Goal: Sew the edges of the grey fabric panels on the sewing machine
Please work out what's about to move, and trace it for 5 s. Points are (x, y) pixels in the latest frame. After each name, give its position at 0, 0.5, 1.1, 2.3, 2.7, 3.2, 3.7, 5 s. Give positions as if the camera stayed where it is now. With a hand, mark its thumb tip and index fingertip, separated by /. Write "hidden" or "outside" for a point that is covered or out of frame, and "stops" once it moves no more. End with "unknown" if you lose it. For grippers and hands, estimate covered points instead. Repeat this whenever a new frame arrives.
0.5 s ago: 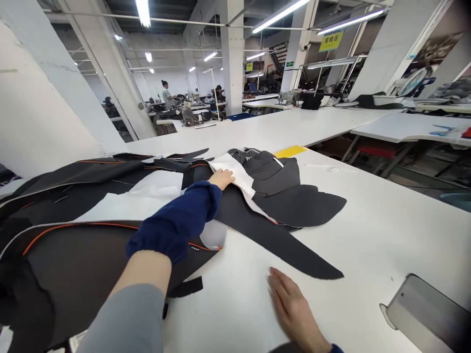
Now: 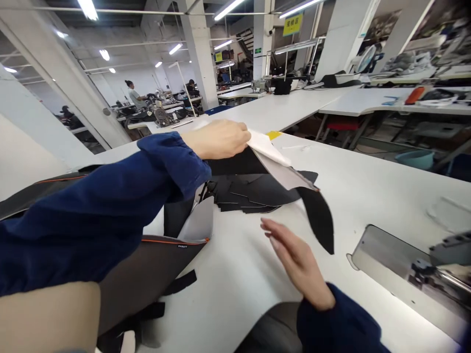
grey fabric panel with orange piping and white lining: (261, 160) (297, 266) (286, 249) hidden (170, 125) (254, 227) (317, 304) (334, 304)
leaf-shaped dark grey fabric panel: (269, 191) (269, 191) (269, 191) (277, 186) (279, 187) (346, 261) (406, 278) (433, 271)
left hand: (244, 145)/(239, 147) (282, 216)/(271, 227) (270, 229)/(269, 241) unknown

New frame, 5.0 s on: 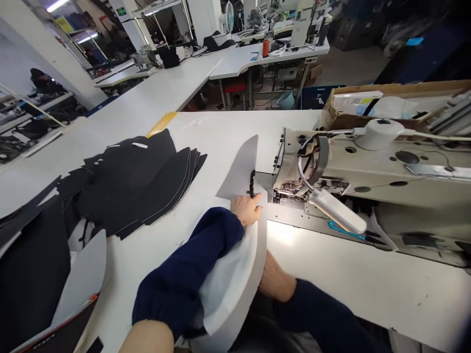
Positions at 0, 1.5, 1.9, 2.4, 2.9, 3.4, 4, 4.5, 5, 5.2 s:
grey fabric panel with orange piping and white lining: (237, 245) (244, 256) (243, 252) (243, 228) (241, 221) (241, 214) (243, 205) (243, 199) stops
leaf-shaped dark grey fabric panel: (267, 186) hidden hidden hidden (263, 261) (267, 254) hidden hidden hidden hidden
left hand: (260, 208)/(260, 195) (272, 213)/(271, 199) (273, 219)/(271, 201) (267, 242)/(272, 225) (263, 244)/(269, 224) (267, 235)/(272, 219) (271, 220)/(274, 208) (277, 229)/(273, 220) (263, 260)/(273, 232) (268, 253)/(275, 225)
right hand: (243, 264)/(237, 262) (257, 268)/(244, 255) (249, 288)/(240, 274) unknown

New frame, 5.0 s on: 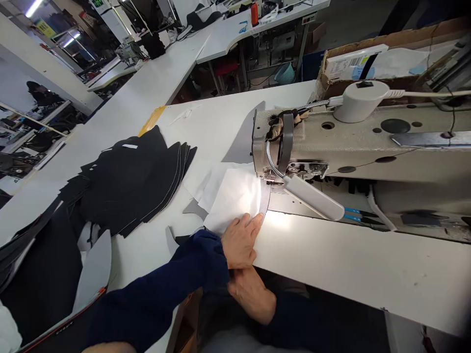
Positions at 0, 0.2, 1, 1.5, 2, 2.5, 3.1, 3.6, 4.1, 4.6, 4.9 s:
grey fabric panel with orange piping and white lining: (232, 191) (233, 189) (233, 179) (233, 174) (234, 171) (233, 166) (232, 163) (231, 160) (229, 159) (226, 160) (224, 161)
leaf-shaped dark grey fabric panel: hidden hidden hidden hidden (260, 213) (260, 211) (258, 209) (252, 215) (246, 221) (250, 218) (248, 222)
left hand: (253, 248)/(264, 220) (258, 241)/(265, 213) (254, 222)/(262, 212) (259, 208)/(266, 202) (256, 212)/(260, 206) (259, 203)/(258, 205) (256, 204)/(258, 203) (258, 200)/(257, 203) (259, 202)/(259, 202) (265, 196)/(261, 200) (260, 202)/(260, 199)
right hand: (238, 273)/(228, 266) (237, 267)/(229, 260) (234, 259)/(228, 255) (235, 252)/(231, 248) (240, 240)/(238, 237) (243, 233)/(240, 230) (240, 233)/(235, 227) (242, 231)/(235, 226) (233, 241)/(239, 218) (239, 235)/(247, 217) (242, 237)/(250, 213)

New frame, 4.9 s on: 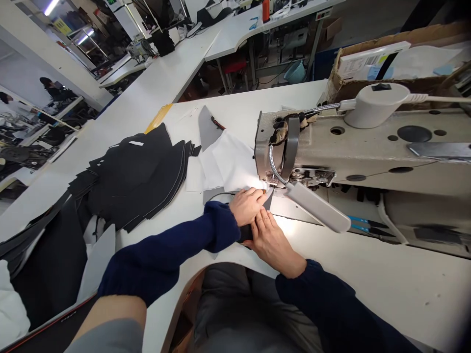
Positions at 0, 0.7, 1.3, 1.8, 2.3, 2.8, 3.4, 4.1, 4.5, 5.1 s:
leaf-shaped dark grey fabric panel: (249, 226) (248, 225) (248, 220) (254, 211) (256, 206) (258, 204) (259, 199) stops
left hand: (263, 205)/(263, 202) (258, 209)/(261, 207) (264, 204)/(267, 202) (260, 197)/(262, 197) (263, 194)/(267, 192) (259, 196)/(266, 196) (259, 189)/(267, 188) stops
right hand: (242, 240)/(252, 216) (247, 233)/(253, 215) (246, 236)/(247, 219) (250, 235)/(246, 223) (253, 229)/(246, 217) (251, 227)/(246, 214) (248, 222)/(249, 208) stops

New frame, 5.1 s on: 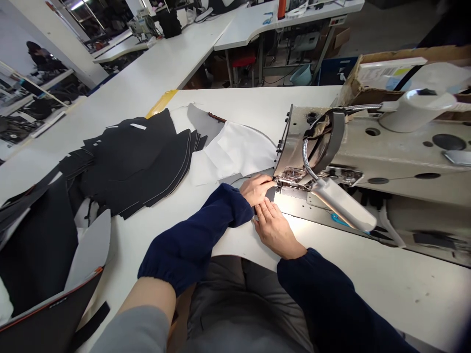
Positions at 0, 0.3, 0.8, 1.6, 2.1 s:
grey fabric panel with orange piping and white lining: (234, 151) (233, 152) (228, 166) (187, 191) (181, 192)
leaf-shaped dark grey fabric panel: (268, 195) (268, 195) (251, 221) (202, 205) (176, 202)
left hand: (267, 185)/(276, 184) (267, 186)/(269, 178) (251, 208)/(256, 200) (181, 212)/(188, 212) (146, 216)/(155, 220)
right hand: (255, 219)/(256, 204) (255, 219)/(256, 204) (254, 250)/(248, 237) (248, 261)/(237, 250) (200, 265)/(186, 257)

